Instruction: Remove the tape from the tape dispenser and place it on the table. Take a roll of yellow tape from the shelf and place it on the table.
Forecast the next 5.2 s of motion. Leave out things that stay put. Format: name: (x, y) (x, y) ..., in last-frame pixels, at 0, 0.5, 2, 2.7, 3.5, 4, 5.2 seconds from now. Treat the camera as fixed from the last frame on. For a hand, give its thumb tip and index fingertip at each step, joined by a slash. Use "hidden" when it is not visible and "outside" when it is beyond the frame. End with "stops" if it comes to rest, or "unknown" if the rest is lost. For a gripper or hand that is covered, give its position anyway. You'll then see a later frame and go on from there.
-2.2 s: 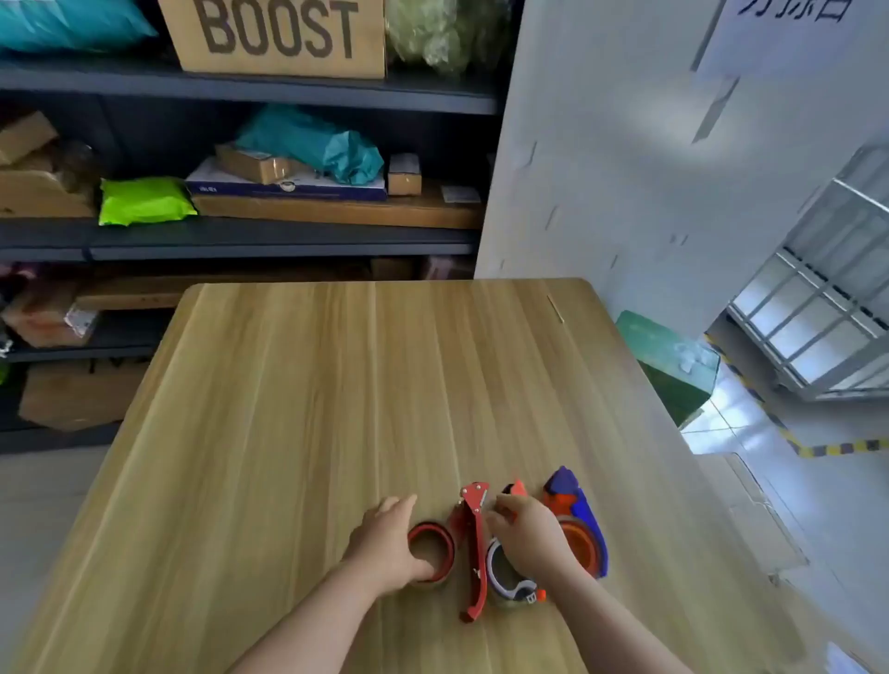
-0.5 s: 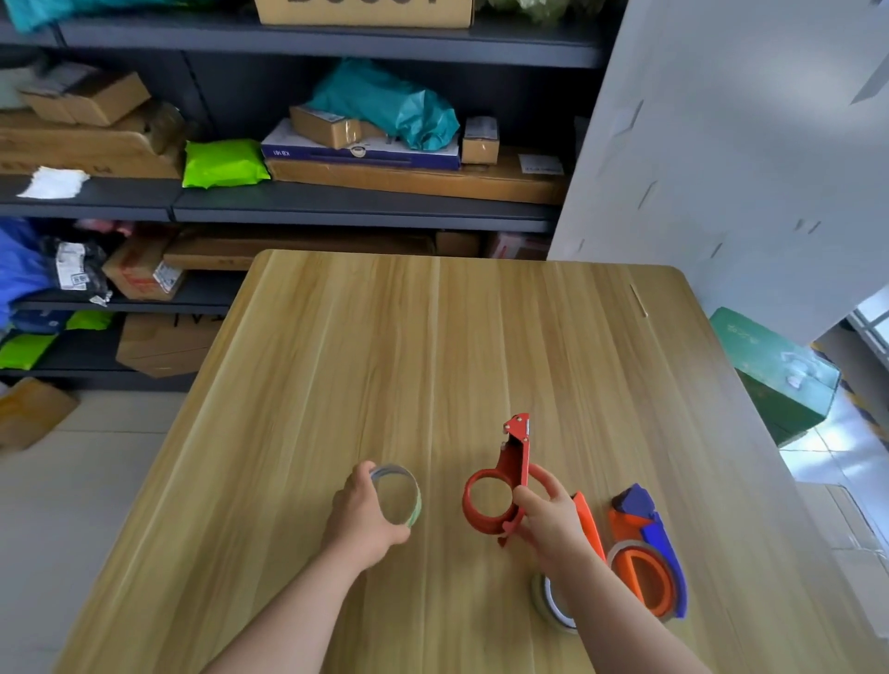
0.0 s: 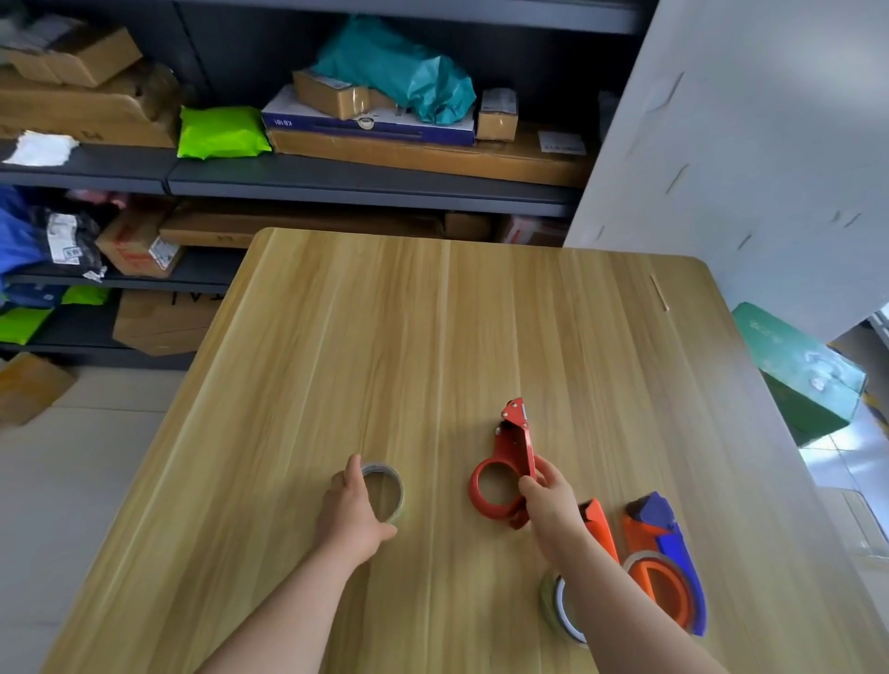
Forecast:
nearly empty tape roll: (381, 493) (508, 464) stops
red tape dispenser: (507, 467) (506, 491) hidden hidden hidden hidden hidden
left hand: (396, 522)/(350, 450) (401, 456)/(379, 429) outside outside outside outside outside
right hand: (522, 489)/(518, 460) (512, 455)/(516, 423) outside outside outside outside outside

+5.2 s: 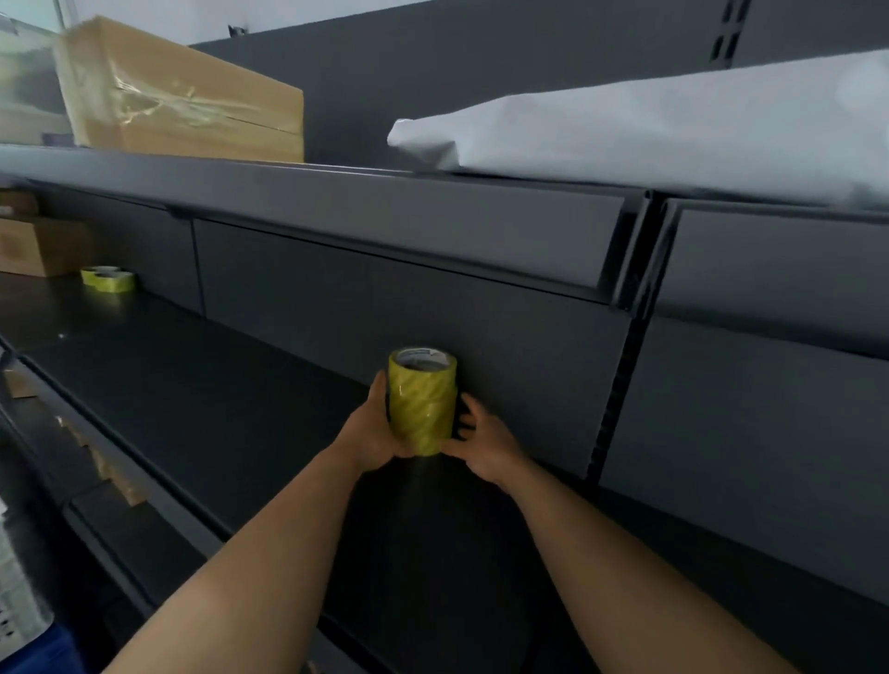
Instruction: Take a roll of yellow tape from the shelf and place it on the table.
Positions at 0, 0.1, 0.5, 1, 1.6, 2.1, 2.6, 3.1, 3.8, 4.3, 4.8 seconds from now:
yellow tape roll: (422, 378) (423, 374) (473, 383) (567, 410) outside hidden hidden hidden hidden hidden hidden
yellow tape roll: (422, 424) (423, 420) (470, 438) (566, 487) hidden hidden hidden hidden hidden hidden hidden
left hand: (423, 455)/(382, 366) (432, 444)/(391, 361) (465, 460)/(443, 372) (573, 521)/(539, 403) unknown
right hand: (432, 451)/(462, 394) (427, 439)/(454, 389) (475, 445)/(498, 400) (596, 510)/(606, 452) unknown

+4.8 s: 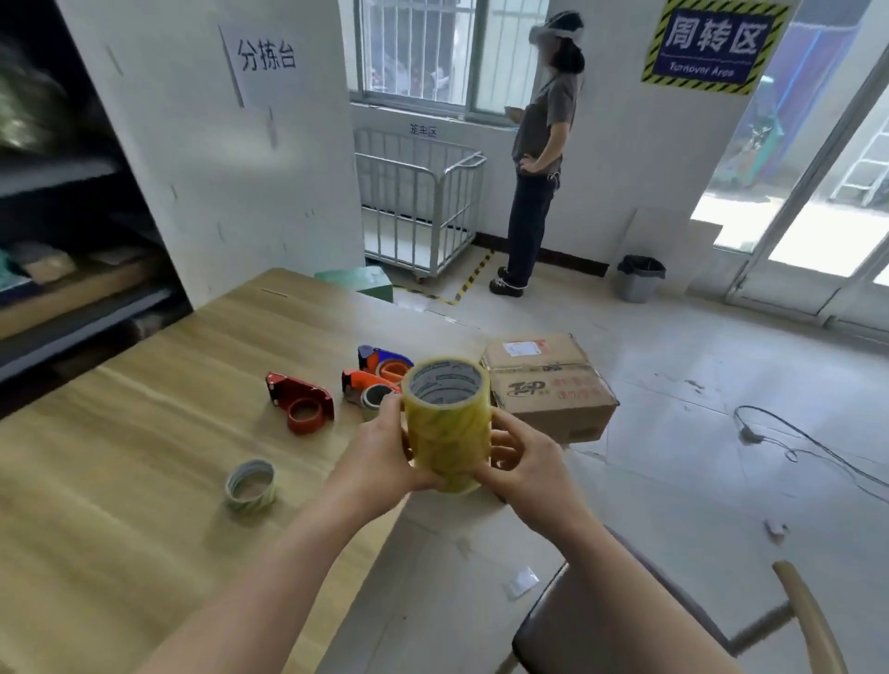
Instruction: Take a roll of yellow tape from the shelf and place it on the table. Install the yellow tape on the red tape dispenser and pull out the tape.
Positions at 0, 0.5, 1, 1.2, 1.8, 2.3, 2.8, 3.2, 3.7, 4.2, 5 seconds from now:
red tape dispenser: (301, 400) (301, 400) (301, 400) (301, 400) (301, 400) (301, 400) (301, 400) (301, 400) (301, 400) (271, 429) (242, 417)
yellow tape roll: (447, 396) (394, 344) (286, 400) (235, 405) (143, 420) (145, 463) (148, 454) (157, 427) (194, 404) (226, 419) (242, 405)
yellow tape roll: (450, 454) (414, 383) (313, 422) (268, 427) (174, 434) (167, 468) stops
left hand: (454, 483)/(424, 400) (412, 399)/(372, 358) (323, 448)/(283, 427) (276, 446)/(229, 434) (177, 450)/(130, 444) (172, 481)/(124, 478) (136, 463)/(154, 476) (129, 451)/(136, 450) (206, 412)/(186, 406) (200, 420)/(194, 428) (209, 406)/(220, 412)
right hand: (460, 466)/(472, 408) (424, 387)/(414, 343) (333, 423)/(312, 393) (283, 421)/(261, 397) (190, 419)/(170, 406) (196, 442)/(172, 446) (177, 430)/(154, 437) (161, 405)/(154, 413) (202, 388)/(219, 407) (276, 394)/(282, 401) (231, 371)/(228, 388)

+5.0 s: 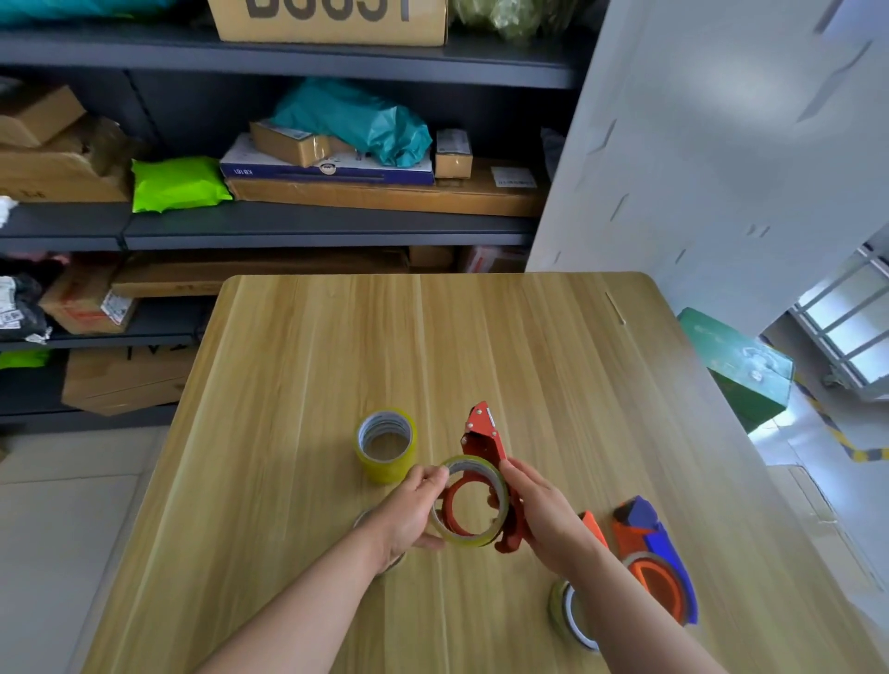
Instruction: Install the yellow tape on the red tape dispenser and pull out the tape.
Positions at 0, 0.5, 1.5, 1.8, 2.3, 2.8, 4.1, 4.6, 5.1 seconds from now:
red tape dispenser: (486, 472) (479, 478) (514, 497) (563, 504) (604, 510) (600, 515) (608, 511) (647, 515) (641, 499)
yellow tape roll: (469, 500) (439, 508) (496, 565) (591, 581) (663, 629) (680, 637) (692, 636) (771, 639) (716, 598)
left hand: (444, 465)/(452, 473) (420, 461)/(420, 482) (462, 493)/(465, 506) (456, 412)/(469, 430) (524, 446)/(543, 451) (524, 448)/(552, 460) (553, 449)/(569, 441) (501, 381)/(502, 368) (527, 369)/(532, 359)
right hand: (500, 462)/(478, 471) (488, 470)/(469, 482) (505, 546)/(506, 556) (597, 564)/(561, 558) (693, 581)/(623, 588) (714, 627)/(628, 609) (718, 616)/(635, 598) (788, 637)/(685, 589) (710, 574)/(666, 485)

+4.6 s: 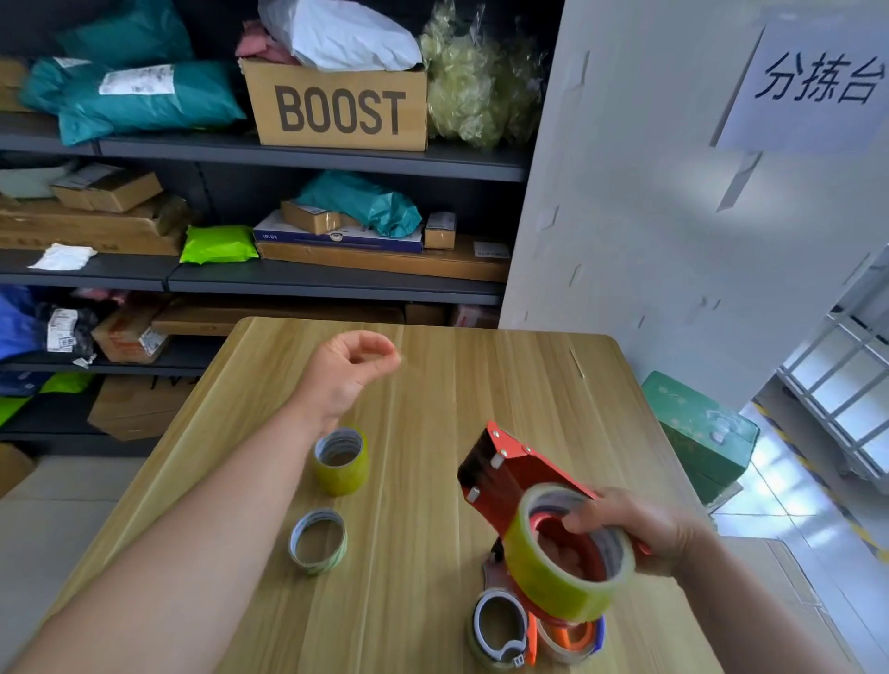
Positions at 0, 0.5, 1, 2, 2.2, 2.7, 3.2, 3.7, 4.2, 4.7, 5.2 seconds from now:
red tape dispenser: (528, 497) (535, 494) (525, 495) (537, 485) (533, 471) (528, 453) (537, 422) (519, 429) (505, 409) (500, 426) (512, 424)
yellow tape roll: (568, 553) (554, 545) (545, 553) hidden hidden hidden hidden hidden (548, 407) (539, 419) (554, 418)
left hand: (404, 366)/(401, 354) (423, 359)/(429, 353) (430, 401)/(423, 353) (424, 331)/(406, 310) (435, 336)/(420, 315) (488, 371)/(477, 354) (524, 415)/(505, 426) (520, 413)/(497, 433) (525, 421)/(512, 431) (507, 426)/(507, 423) (511, 432)/(501, 426)
right hand: (563, 534)/(525, 530) (548, 522)/(528, 459) (528, 545)/(534, 476) (537, 538)/(556, 456) (527, 522)/(556, 448) (523, 493)/(557, 439) (517, 458)/(556, 437) (529, 449)/(532, 422) (511, 444)/(522, 412) (530, 452)/(529, 445) (527, 450)/(529, 445)

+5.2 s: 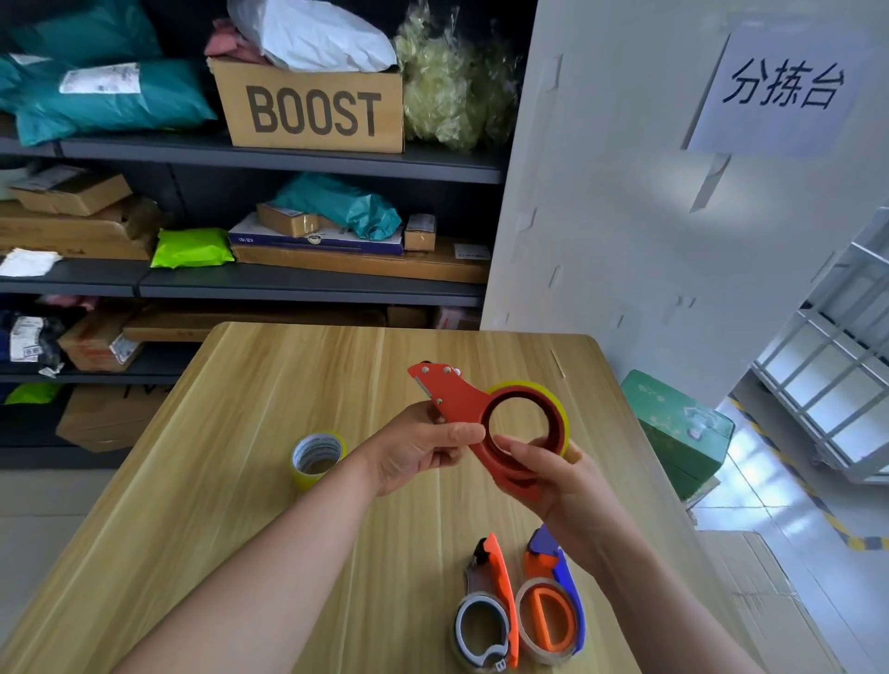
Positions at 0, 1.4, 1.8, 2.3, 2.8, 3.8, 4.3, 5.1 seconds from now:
red tape dispenser: (486, 427) (573, 452) (583, 441) (595, 409) (559, 402) (502, 453) (537, 549) (717, 646)
yellow tape roll: (528, 420) hidden hidden hidden (593, 408) (533, 471) (572, 567) (751, 661)
left hand: (485, 436)/(476, 429) (344, 298)/(328, 290) (376, 307)/(367, 298) (449, 404)/(435, 396) (533, 449)/(531, 443) (499, 477)/(506, 493) (509, 593)/(491, 607) outside
right hand: (502, 453)/(504, 447) (612, 471)/(594, 470) (619, 464)/(613, 464) (620, 439)/(623, 439) (571, 426)/(565, 431) (518, 488)/(510, 489) (557, 572)/(558, 561) (725, 670)/(732, 643)

